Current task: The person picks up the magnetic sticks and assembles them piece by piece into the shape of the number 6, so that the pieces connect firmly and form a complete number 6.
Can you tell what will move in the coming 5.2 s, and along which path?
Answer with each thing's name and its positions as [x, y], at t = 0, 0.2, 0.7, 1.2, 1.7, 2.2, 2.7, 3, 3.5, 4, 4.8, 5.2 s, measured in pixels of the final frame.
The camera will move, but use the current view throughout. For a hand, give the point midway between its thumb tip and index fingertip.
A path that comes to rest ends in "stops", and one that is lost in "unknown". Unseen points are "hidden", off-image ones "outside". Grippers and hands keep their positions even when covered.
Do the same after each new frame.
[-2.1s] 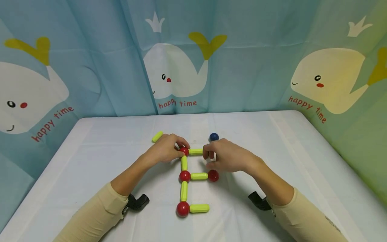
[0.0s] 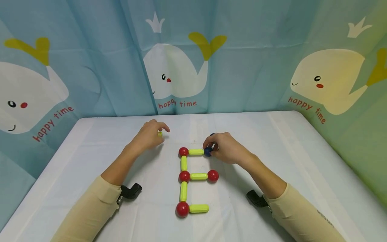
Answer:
lime green magnetic stick: [160, 134] [159, 135] [160, 136] [164, 140] [187, 155] [208, 181] [213, 190] stops
left hand: [173, 135] [168, 136] [168, 137] [172, 140] [197, 155] [218, 180] [224, 190] [225, 192] [226, 191] [226, 192] [217, 185] [193, 151]

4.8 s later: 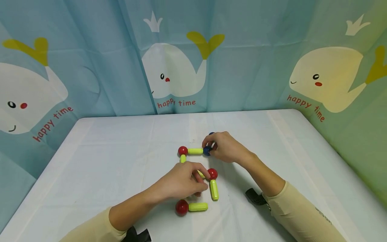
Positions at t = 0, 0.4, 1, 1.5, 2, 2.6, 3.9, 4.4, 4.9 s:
blue magnetic ball: [211, 134] [211, 134] [211, 134] [211, 134] [211, 134] [215, 141] [220, 169] [216, 191] [214, 201]
left hand: [215, 184] [192, 150] stops
right hand: [216, 150] [216, 150] [215, 150] [215, 148] [218, 138] [223, 143] [226, 170] [222, 194] [220, 206]

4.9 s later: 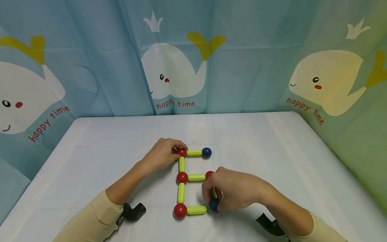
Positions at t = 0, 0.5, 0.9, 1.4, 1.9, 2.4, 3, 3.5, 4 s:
left hand: [191, 153] [191, 153] [191, 153] [190, 155] [193, 195] [193, 212] [190, 215] stops
right hand: [220, 209] [219, 210] [219, 210] [219, 186] [218, 176] stops

